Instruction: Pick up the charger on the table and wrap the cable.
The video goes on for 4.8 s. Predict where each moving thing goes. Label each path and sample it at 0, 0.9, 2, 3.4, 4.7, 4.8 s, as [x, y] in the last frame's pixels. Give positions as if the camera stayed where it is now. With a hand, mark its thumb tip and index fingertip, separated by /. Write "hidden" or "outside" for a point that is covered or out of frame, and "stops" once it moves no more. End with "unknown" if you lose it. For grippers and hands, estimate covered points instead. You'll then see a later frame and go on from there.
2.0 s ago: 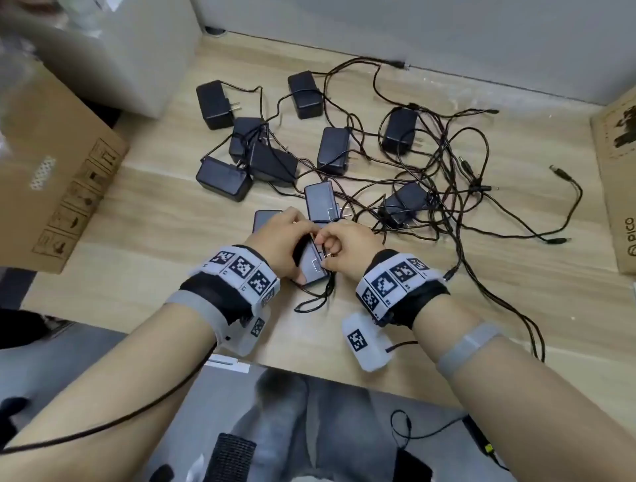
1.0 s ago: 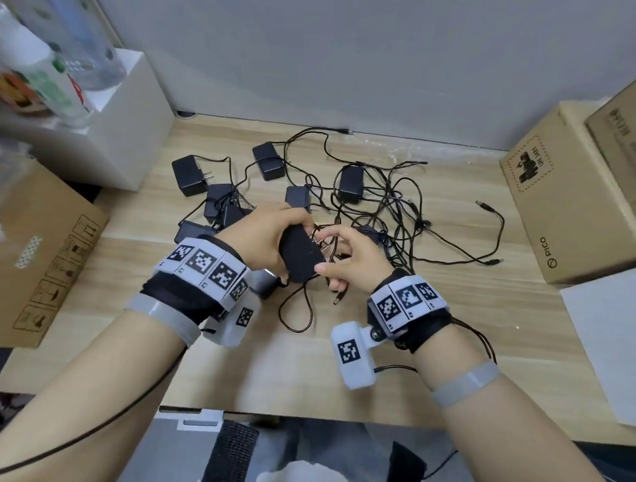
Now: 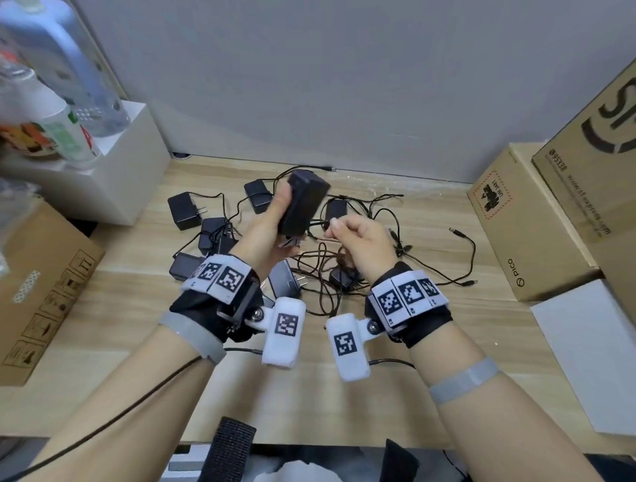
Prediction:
black charger with cable: [303, 203] [317, 204] [331, 231] [330, 229] [344, 202] [340, 206]
left hand: [287, 185]/[313, 208] [302, 180]/[340, 201] [333, 227]/[342, 237] [336, 240]/[324, 220] [347, 202]/[333, 195] [342, 208]/[328, 196]
right hand: [332, 219]/[325, 235] [357, 206]/[358, 193] [366, 213]/[358, 200] [320, 264]/[334, 281] [331, 263]/[323, 272] [326, 264]/[326, 271]

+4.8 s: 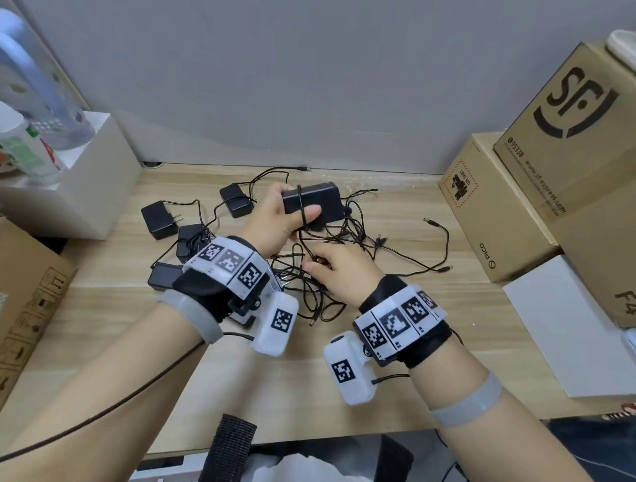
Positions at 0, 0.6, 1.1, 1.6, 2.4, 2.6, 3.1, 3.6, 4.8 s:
black charger with cable: [313, 204] [293, 204] [318, 252] [324, 234] [321, 212] [313, 218] [314, 269] [326, 205] [334, 225]
left hand: [314, 205]/[300, 195] [291, 197]/[294, 201] [319, 257]/[313, 230] [323, 243]/[330, 223] [326, 215]/[311, 202] [317, 229]/[303, 207] [315, 279]/[320, 253] [342, 207]/[326, 197] [338, 233]/[336, 210]
right hand: [304, 261]/[304, 268] [311, 276]/[326, 287] [321, 237]/[334, 251] [345, 224]/[335, 235] [308, 260]/[306, 274] [308, 271]/[305, 270] [352, 226]/[343, 230] [332, 247]/[328, 260] [349, 228]/[339, 235]

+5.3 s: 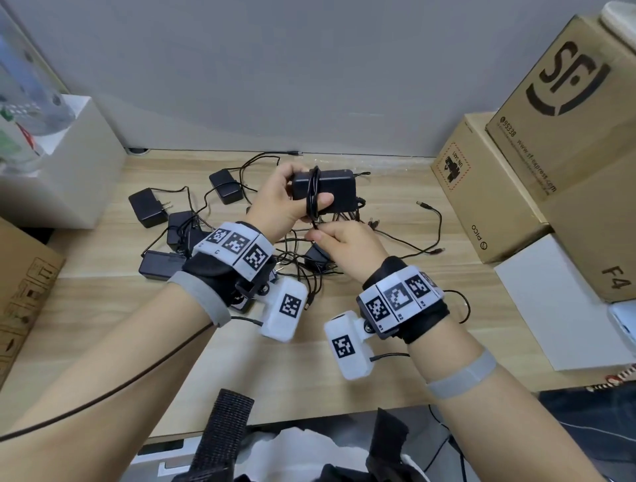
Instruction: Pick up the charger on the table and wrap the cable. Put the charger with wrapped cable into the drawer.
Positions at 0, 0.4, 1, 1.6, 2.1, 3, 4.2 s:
black charger with cable: [324, 192] [314, 203] [332, 216] [332, 217] [330, 218] [341, 239] [236, 438]
left hand: [327, 199]/[311, 179] [321, 205]/[309, 176] [326, 213]/[333, 182] [327, 215]/[333, 178] [330, 209]/[326, 193] [335, 218]/[345, 210] [214, 379]/[219, 385]
right hand: [311, 227]/[313, 243] [325, 210]/[328, 202] [356, 181]/[359, 171] [338, 201]/[333, 203] [332, 204]/[342, 209] [320, 198]/[322, 210] [228, 405]/[231, 393]

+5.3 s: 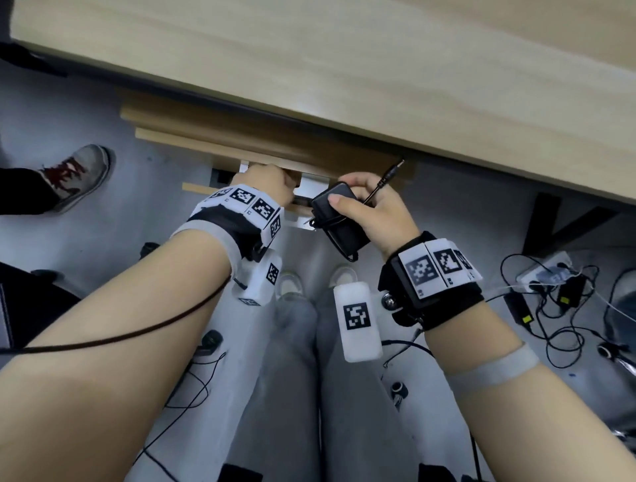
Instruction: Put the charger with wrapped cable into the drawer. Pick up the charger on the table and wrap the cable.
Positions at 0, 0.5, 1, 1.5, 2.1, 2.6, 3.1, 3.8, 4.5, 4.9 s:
black charger with cable: [340, 220] [308, 230] [243, 230] [203, 264] [187, 286] hidden hidden hidden hidden hidden
gray drawer with wooden front: [248, 198] [237, 212] [186, 238] outside stops
left hand: [287, 184]/[288, 190] [275, 243]/[269, 247] [206, 232]/[210, 248] [173, 306]/[163, 254] [162, 272]/[144, 244] [415, 45]/[444, 16] outside outside unknown
right hand: [328, 197]/[336, 183] [302, 204]/[301, 195] [257, 207]/[257, 208] [203, 257]/[205, 256] [211, 259]/[242, 230] [443, 70]/[414, 69] outside outside unknown

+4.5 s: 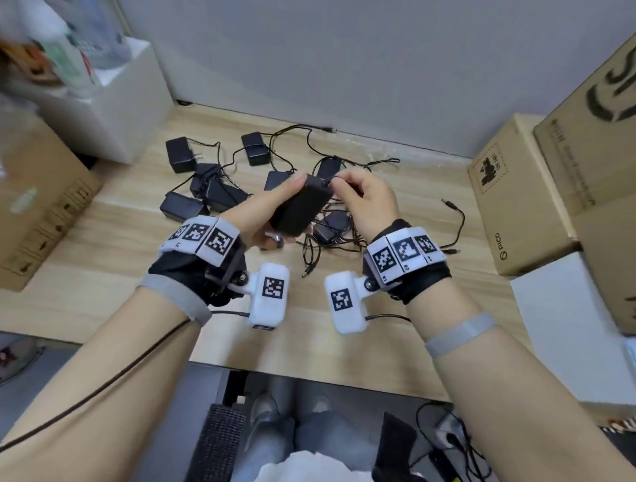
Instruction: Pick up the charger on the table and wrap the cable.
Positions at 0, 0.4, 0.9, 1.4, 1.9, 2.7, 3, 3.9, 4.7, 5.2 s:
black charger with cable: [301, 206] [315, 163] [315, 161] [335, 181] [367, 203] [417, 72] [416, 79] [426, 98] [425, 136] [425, 83]
left hand: [308, 171]/[317, 208] [333, 177]/[332, 177] [330, 174]/[315, 155] [342, 193]/[323, 176] [364, 219]/[361, 198] [417, 78]/[409, 79] [416, 85]/[403, 78] [418, 125]/[408, 106] [420, 155]/[421, 137] [431, 94]/[426, 89]
right hand: [332, 178]/[326, 183] [364, 148]/[343, 143] [332, 200]/[331, 216] [331, 223]/[340, 242] [364, 187]/[363, 186] [408, 135]/[393, 136] [415, 137]/[395, 142] [435, 99]/[433, 118] [430, 102]/[428, 117] [415, 132]/[412, 145]

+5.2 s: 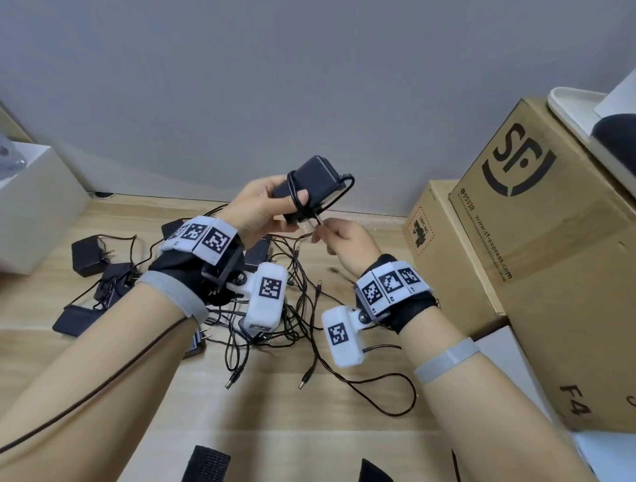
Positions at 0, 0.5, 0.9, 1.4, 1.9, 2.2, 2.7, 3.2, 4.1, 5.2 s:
black charger with cable: [309, 188] [291, 212] [274, 273] [252, 243] [241, 239] [236, 261] [255, 292] [243, 240] [241, 253] [252, 246]
left hand: [314, 200]/[315, 190] [297, 219]/[286, 208] [273, 287]/[274, 263] [242, 275]/[261, 233] [250, 249]/[241, 242] [246, 278]/[229, 256] [235, 331]/[264, 281] [245, 249]/[247, 237] [249, 253]/[245, 226] [246, 242]/[245, 227]
right hand: [318, 226]/[313, 243] [292, 247]/[284, 264] [267, 256]/[272, 260] [274, 253]/[266, 266] [245, 286]/[242, 303] [232, 291]/[235, 303] [282, 253]/[277, 265] [249, 294]/[271, 316] [241, 256]/[240, 269] [261, 258]/[260, 247]

